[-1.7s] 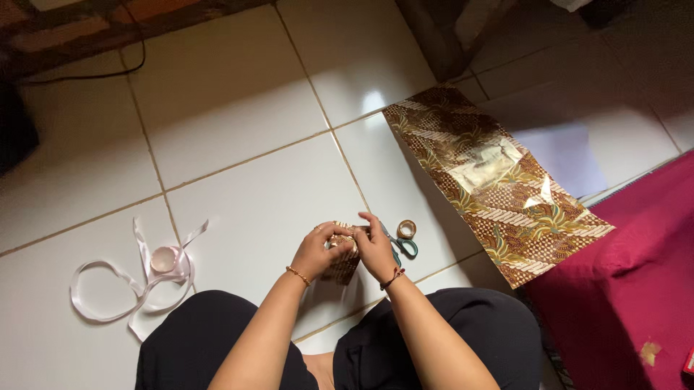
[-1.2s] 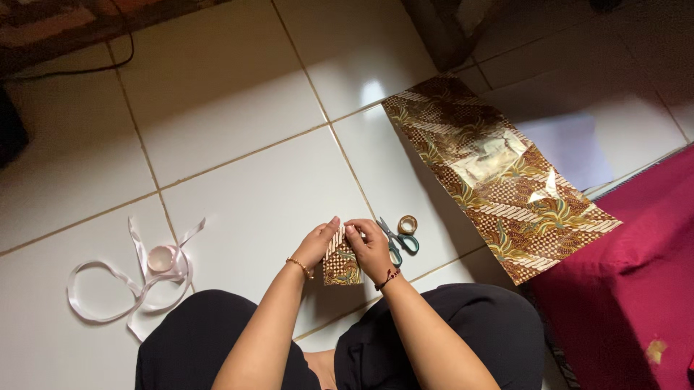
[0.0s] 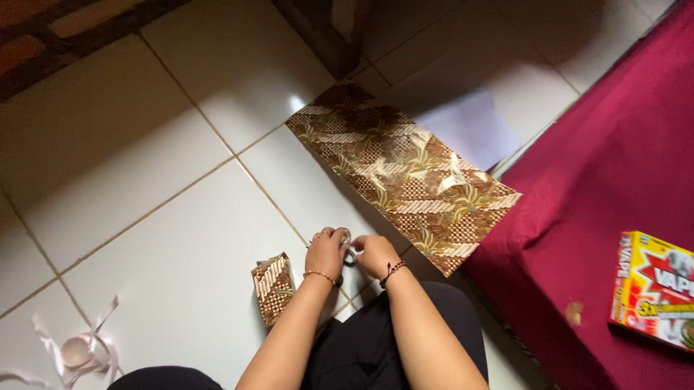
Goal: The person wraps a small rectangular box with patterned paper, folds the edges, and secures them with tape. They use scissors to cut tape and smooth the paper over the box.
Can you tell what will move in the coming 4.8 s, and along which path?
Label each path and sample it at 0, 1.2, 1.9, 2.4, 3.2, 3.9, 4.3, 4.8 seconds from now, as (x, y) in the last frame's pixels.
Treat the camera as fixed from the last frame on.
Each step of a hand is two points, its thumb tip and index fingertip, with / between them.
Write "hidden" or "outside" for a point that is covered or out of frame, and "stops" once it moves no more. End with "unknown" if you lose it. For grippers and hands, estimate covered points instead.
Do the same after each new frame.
small yellow tape roll: (342, 235) (350, 228) (353, 230) (353, 231) (358, 233) (346, 232) (353, 233) (351, 230)
left hand: (345, 246)/(346, 235) (349, 244)/(350, 237) (351, 239)/(352, 230) (346, 240)/(351, 231) (365, 248)/(359, 219) (329, 227)/(336, 226) (348, 232)/(346, 226) (348, 232)/(350, 217)
right hand: (357, 258)/(354, 245) (356, 232)/(347, 217) (358, 229)/(353, 222) (358, 231)/(354, 222) (360, 229)/(356, 230) (359, 236)/(354, 235) stops

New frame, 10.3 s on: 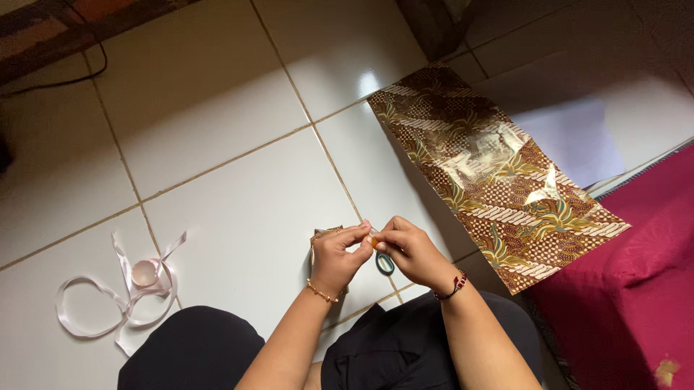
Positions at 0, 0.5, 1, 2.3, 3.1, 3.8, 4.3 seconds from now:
small yellow tape roll: (372, 238) (372, 236) (377, 230) (374, 235) (374, 249) (374, 226) (374, 224)
teal-handled scissors: (383, 257) (383, 257) (383, 257) (383, 257) (382, 241) (383, 242) (379, 247)
left hand: (370, 238)/(369, 225) (371, 244)/(371, 224) (371, 238)/(368, 229) (344, 230)/(348, 234) (356, 233)/(360, 237) (349, 220)/(352, 223) (347, 220)/(350, 219)
right hand: (379, 247)/(372, 239) (380, 246)/(373, 239) (379, 241)/(376, 233) (381, 250)/(378, 239) (385, 254)/(389, 244) (385, 258)/(382, 238) (376, 268)/(388, 238)

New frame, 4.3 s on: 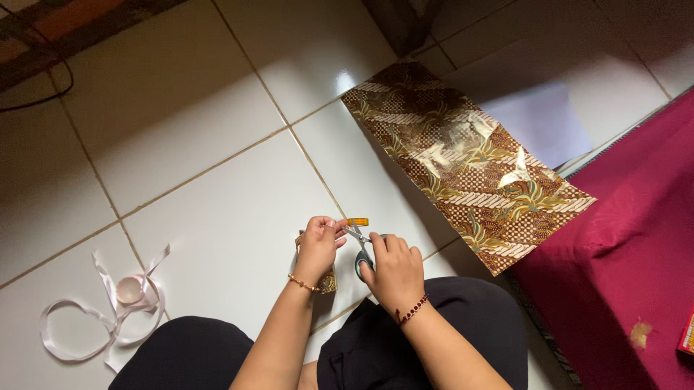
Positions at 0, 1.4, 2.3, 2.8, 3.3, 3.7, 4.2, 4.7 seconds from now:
small box wrapped in patterned paper: (317, 261) (317, 261) (311, 278) (307, 284) (291, 268) stops
small yellow tape roll: (358, 222) (352, 255) (360, 248) stops
teal-handled scissors: (363, 245) (370, 263) (375, 276) stops
left hand: (332, 220)/(335, 220) (340, 230)/(342, 233) (295, 249)/(296, 252) (298, 242)/(302, 243) (272, 239)/(279, 234) (285, 249)/(288, 246) (307, 261)/(303, 254) (306, 261)/(300, 260)
right hand: (363, 265)/(371, 235) (381, 261)/(383, 258) (322, 256)/(326, 241) (318, 259)/(324, 252) (314, 268)/(319, 249) (313, 273)/(316, 257) stops

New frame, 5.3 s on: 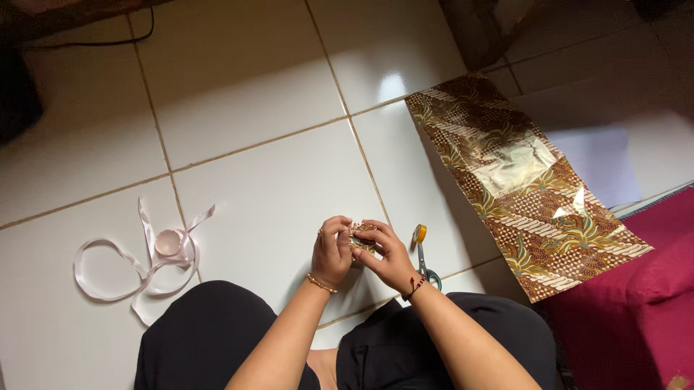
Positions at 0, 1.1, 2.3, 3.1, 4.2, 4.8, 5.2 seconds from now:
left hand: (346, 231)/(344, 227) (361, 236)/(361, 228) (361, 243)/(343, 217) (355, 242)/(355, 232) (363, 241)/(358, 233) stops
right hand: (357, 252)/(356, 235) (365, 237)/(367, 232) (362, 253)/(366, 227) (373, 241)/(376, 231) (376, 236)/(374, 244) (372, 232)/(365, 247) (371, 232)/(365, 248)

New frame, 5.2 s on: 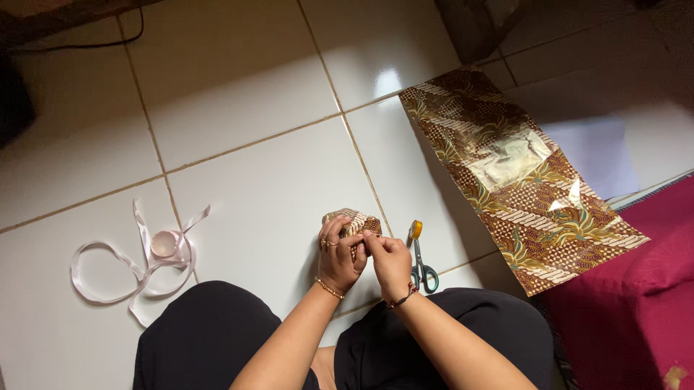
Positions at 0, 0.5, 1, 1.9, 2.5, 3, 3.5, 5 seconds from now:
small box wrapped in patterned paper: (355, 233) (353, 232) (352, 231) (355, 231) (359, 230) (354, 239) (358, 241) (354, 248)
left hand: (363, 243)/(356, 236) (360, 240)/(355, 232) (357, 238)/(353, 230) (358, 237)/(354, 230) (352, 234)/(348, 223) (337, 223)/(340, 215) (341, 227)/(345, 224) (339, 234)/(354, 226)
right hand: (367, 233)/(361, 248) (370, 233)/(362, 244) (369, 241)/(368, 250) (368, 241)/(363, 247) (362, 239)/(394, 232) (355, 258)/(350, 231) (356, 260)/(356, 232) (352, 267)/(354, 247)

